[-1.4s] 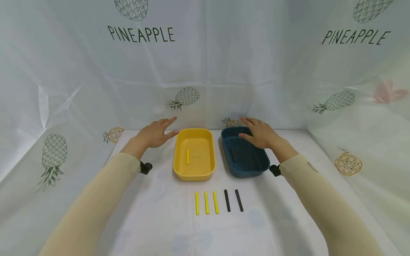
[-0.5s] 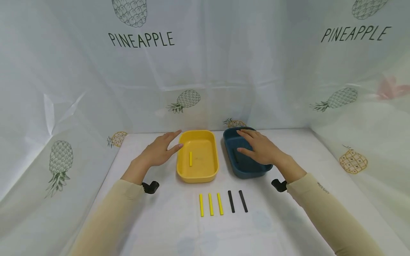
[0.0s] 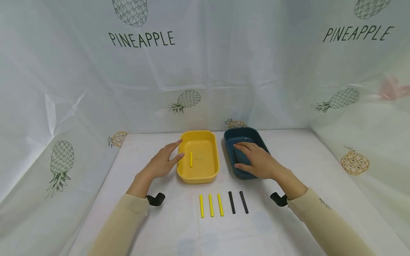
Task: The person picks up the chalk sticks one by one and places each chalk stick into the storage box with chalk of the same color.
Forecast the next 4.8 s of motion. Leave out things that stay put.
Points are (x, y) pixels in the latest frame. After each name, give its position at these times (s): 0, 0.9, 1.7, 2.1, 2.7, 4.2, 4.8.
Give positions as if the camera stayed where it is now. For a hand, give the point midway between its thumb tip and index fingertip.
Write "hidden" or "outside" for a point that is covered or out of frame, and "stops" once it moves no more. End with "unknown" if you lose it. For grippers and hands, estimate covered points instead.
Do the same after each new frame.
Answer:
yellow chalk stick: (202, 206) (202, 206) (202, 206) (201, 207) (200, 205) (198, 173) (197, 165)
left hand: (183, 148) (181, 155) stops
right hand: (237, 157) (214, 195) (199, 213) (198, 212) (196, 210) (195, 176) (197, 167)

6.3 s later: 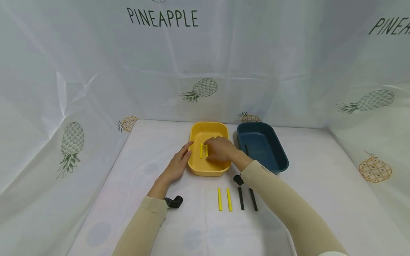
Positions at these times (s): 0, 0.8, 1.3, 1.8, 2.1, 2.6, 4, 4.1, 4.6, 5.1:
right hand: (206, 153) (205, 153) (207, 151) (211, 153) (214, 154) (220, 161) (222, 198) (221, 200) (221, 204) (221, 205)

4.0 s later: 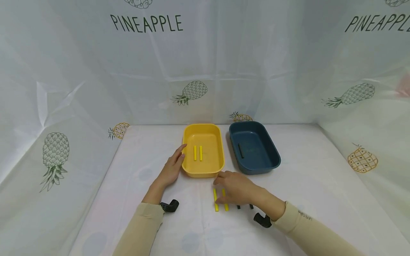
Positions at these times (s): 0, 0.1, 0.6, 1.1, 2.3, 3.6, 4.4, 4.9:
yellow chalk stick: (216, 200) (216, 200) (216, 200) (215, 199) (214, 198) (214, 192) (213, 187) (213, 178)
right hand: (216, 198) (216, 200) (216, 204) (216, 205) (216, 203) (214, 197) (214, 191) (214, 182)

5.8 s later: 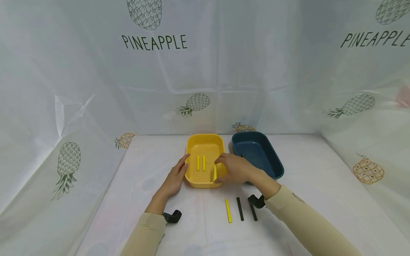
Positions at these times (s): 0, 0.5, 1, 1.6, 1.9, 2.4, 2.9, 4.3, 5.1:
yellow chalk stick: (215, 172) (213, 168) (211, 165) stops
right hand: (216, 175) (214, 170) (212, 166) (211, 164) (210, 165) (209, 165) (210, 165) (211, 161) (214, 162)

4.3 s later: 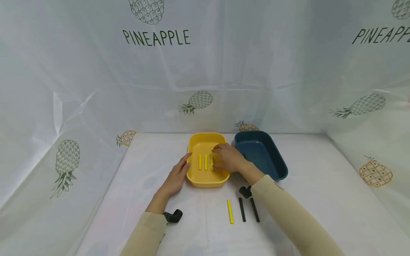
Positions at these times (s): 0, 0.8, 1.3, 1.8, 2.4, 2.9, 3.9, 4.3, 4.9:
right hand: (213, 161) (216, 162) (218, 164) (220, 166) (222, 170) (224, 174) (226, 187) (226, 193) (226, 206)

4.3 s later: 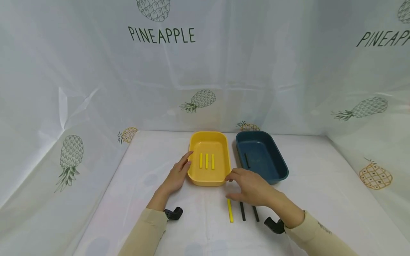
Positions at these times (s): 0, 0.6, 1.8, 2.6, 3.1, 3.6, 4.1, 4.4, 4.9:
yellow chalk stick: (230, 210) (230, 210) (230, 210) (229, 209) (227, 205) (227, 201) (227, 199) (228, 196) (227, 188)
right hand: (228, 193) (227, 205) (230, 216) (229, 214) (228, 210) (228, 205) (228, 203) (228, 200) (227, 192)

